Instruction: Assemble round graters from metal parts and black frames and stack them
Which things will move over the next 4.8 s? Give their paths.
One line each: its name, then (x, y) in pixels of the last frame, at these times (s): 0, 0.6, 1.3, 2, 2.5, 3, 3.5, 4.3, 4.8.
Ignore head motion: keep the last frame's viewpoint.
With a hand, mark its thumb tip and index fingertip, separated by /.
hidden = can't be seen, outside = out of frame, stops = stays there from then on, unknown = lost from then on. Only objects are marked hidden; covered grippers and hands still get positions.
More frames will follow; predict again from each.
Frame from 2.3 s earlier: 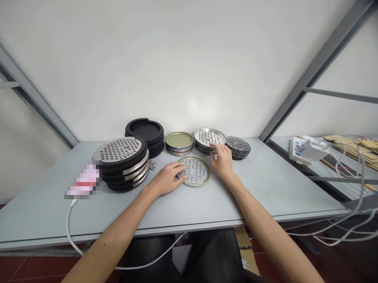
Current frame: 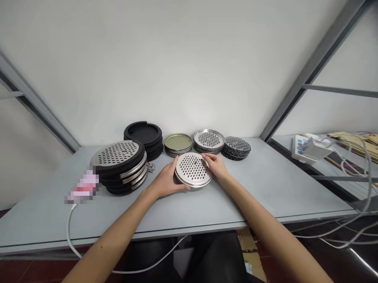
perforated silver metal lid: (193, 169) (192, 170) (192, 171) (192, 171) (192, 171) (192, 169) (193, 170) (192, 170) (190, 161)
green-rimmed round metal base: (194, 187) hidden hidden hidden hidden hidden hidden hidden (190, 166)
left hand: (189, 189)/(179, 155) (187, 190)/(180, 159) (188, 190)/(181, 160) (189, 189)/(181, 161) (188, 187)/(181, 160) (187, 185)/(183, 164) unknown
right hand: (202, 155)/(199, 155) (197, 161)/(196, 157) (197, 161)/(195, 158) (198, 160)/(195, 158) (198, 161)/(196, 158) (198, 161)/(196, 158) (198, 161)/(196, 159) (198, 161)/(196, 161) (206, 153)/(196, 155)

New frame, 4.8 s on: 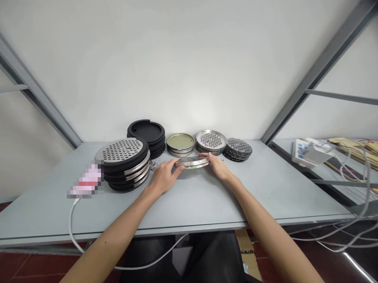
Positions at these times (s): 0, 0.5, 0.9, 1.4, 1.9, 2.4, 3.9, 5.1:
perforated silver metal lid: (193, 160) (191, 159) (191, 157) (188, 143) (195, 155) (193, 160) stops
green-rimmed round metal base: (193, 166) (191, 162) (191, 162) (189, 155) (195, 160) (193, 163) stops
right hand: (208, 153)/(198, 155) (200, 164)/(198, 158) (202, 162)/(199, 158) (203, 158)/(199, 154) (205, 159)/(205, 153) (199, 165)/(198, 152) (200, 162)/(199, 154) (202, 161)/(201, 154)

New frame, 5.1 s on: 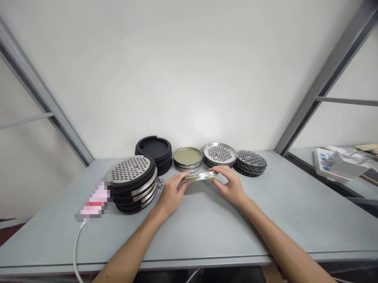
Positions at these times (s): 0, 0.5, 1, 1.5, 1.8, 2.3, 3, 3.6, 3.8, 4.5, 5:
perforated silver metal lid: (200, 175) (200, 177) (201, 175) (200, 179) (209, 182) (211, 183) (212, 183) (212, 183) (212, 183) (212, 183) (225, 190)
round black plastic frame: (154, 147) (154, 147) (154, 147) (154, 147) (154, 147) (154, 147) (154, 147) (152, 145) (146, 143) (173, 146) (192, 186)
left hand: (187, 182)/(191, 174) (187, 183)/(191, 176) (187, 182)/(190, 174) (190, 189)/(195, 179) (192, 191)/(194, 176) (194, 196)/(197, 186) (146, 141)/(140, 135) (138, 143)/(137, 137) (136, 139)/(134, 136) (154, 134)/(157, 124) (174, 179)/(177, 169)
right hand: (212, 178)/(210, 170) (213, 179)/(209, 174) (214, 178)/(211, 172) (206, 193)/(202, 182) (216, 197)/(211, 187) (218, 202)/(212, 195) (221, 199)/(214, 196) (221, 197)/(214, 194) (221, 197)/(214, 194) (219, 202)/(214, 192) (225, 193)/(226, 198)

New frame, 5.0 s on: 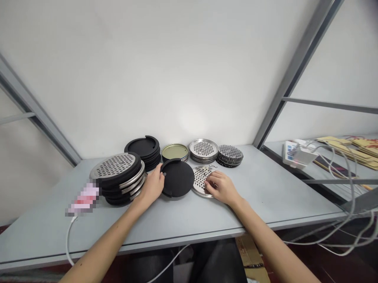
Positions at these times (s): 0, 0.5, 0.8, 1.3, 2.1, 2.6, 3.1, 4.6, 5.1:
perforated silver metal lid: (206, 180) (203, 180) (207, 175) (192, 180) (190, 181) (189, 181) (185, 182) stops
round black plastic frame: (177, 178) (175, 185) (173, 183) (173, 183) (175, 183) (176, 183) (179, 184) stops
left hand: (161, 173)/(164, 164) (168, 179)/(175, 175) (173, 191)/(178, 184) (172, 184)/(180, 178) (178, 204)/(181, 182) (180, 202)/(180, 182) (179, 201)/(181, 183) (180, 199)/(173, 169) (179, 199)/(174, 171)
right hand: (206, 183)/(206, 186) (203, 195)/(197, 182) (207, 186)/(201, 178) (192, 200)/(186, 192) (191, 164)/(188, 166) (194, 177)/(191, 170) (186, 183)/(184, 168) (195, 198)/(189, 169) (200, 194)/(192, 166)

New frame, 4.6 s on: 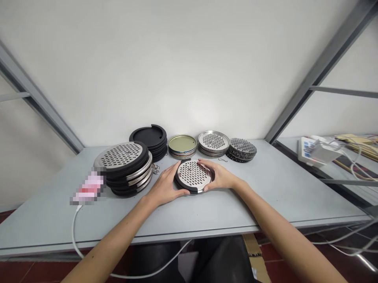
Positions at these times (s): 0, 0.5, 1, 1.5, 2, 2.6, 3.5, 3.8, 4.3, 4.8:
left hand: (189, 193)/(182, 161) (188, 193)/(182, 163) (188, 193)/(184, 167) (188, 193)/(184, 167) (187, 192)/(185, 168) (187, 191)/(184, 169) (186, 193)/(180, 162) stops

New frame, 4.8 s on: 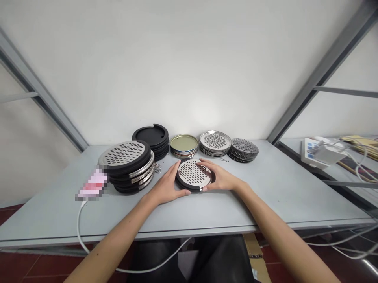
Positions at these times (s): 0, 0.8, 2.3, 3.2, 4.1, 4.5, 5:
perforated silver metal lid: (195, 174) (194, 174) (196, 169) (194, 168) (150, 136) (128, 144) (128, 147)
round black plastic frame: (190, 177) (189, 177) (187, 175) (185, 172) (141, 141) (120, 149) (121, 151)
left hand: (190, 194)/(182, 160) (188, 192)/(181, 162) (188, 185)/(191, 170) (184, 182)/(190, 169) (134, 155)/(141, 143) (112, 159)/(116, 151) (116, 162)/(117, 155)
right hand: (204, 192)/(198, 163) (204, 191)/(198, 162) (204, 173)/(203, 160) (208, 172)/(206, 162) (220, 165)/(213, 154) (216, 165)/(209, 156) (216, 165)/(209, 157)

